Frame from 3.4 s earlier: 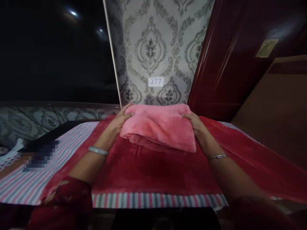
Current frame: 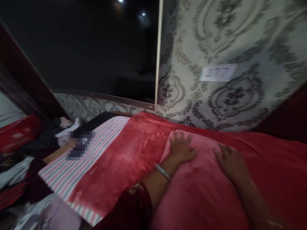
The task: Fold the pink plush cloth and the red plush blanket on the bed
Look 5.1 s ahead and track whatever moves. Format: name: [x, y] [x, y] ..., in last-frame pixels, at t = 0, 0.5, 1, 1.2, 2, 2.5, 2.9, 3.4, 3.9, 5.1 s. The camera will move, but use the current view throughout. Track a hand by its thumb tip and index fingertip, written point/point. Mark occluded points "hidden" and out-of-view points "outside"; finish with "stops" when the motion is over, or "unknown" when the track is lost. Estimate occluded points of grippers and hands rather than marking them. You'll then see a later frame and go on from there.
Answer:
pink plush cloth: [199, 185] [192, 189] [200, 189] [206, 192] [215, 203] [215, 199] [216, 199] [218, 201] [227, 220] [224, 209]
left hand: [199, 151]/[192, 137] [194, 145]/[190, 133] [198, 146]/[192, 134] [205, 161]/[198, 141] outside/[174, 208] [171, 221]/[167, 187] [159, 216]/[167, 191] [157, 218]/[166, 194] outside outside
right hand: [217, 150]/[218, 144] [218, 148]/[221, 140] [224, 149]/[225, 142] [246, 172]/[244, 158] outside outside outside outside outside/[295, 205] outside

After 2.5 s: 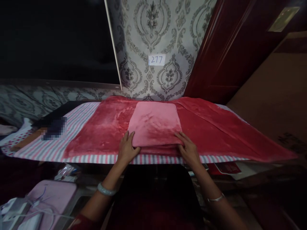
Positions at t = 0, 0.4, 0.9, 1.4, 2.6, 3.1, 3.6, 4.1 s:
left hand: [137, 146]/[133, 132] [131, 146]/[133, 133] [129, 146]/[132, 133] [130, 150]/[135, 147] [142, 143]/[143, 143] [139, 145]/[141, 141] [138, 140]/[142, 136] [147, 141]/[145, 129]
right hand: [179, 144]/[175, 134] [183, 148]/[176, 133] [183, 140]/[180, 130] [174, 117]/[171, 109] [184, 145]/[180, 134] [184, 148]/[179, 139] [180, 140]/[175, 135] [165, 136]/[168, 127]

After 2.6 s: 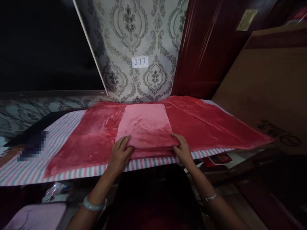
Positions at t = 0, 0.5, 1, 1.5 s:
left hand: [132, 149]/[133, 149] [129, 152]/[131, 148] [126, 147]/[131, 142] [138, 146]/[135, 134]
right hand: [174, 145]/[170, 135] [174, 148]/[169, 140] [169, 141]/[164, 137] [156, 139]/[158, 128]

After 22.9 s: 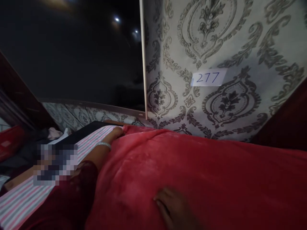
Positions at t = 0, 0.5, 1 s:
left hand: [126, 129]/[122, 129] [129, 126]/[127, 125] [118, 131]/[114, 132]

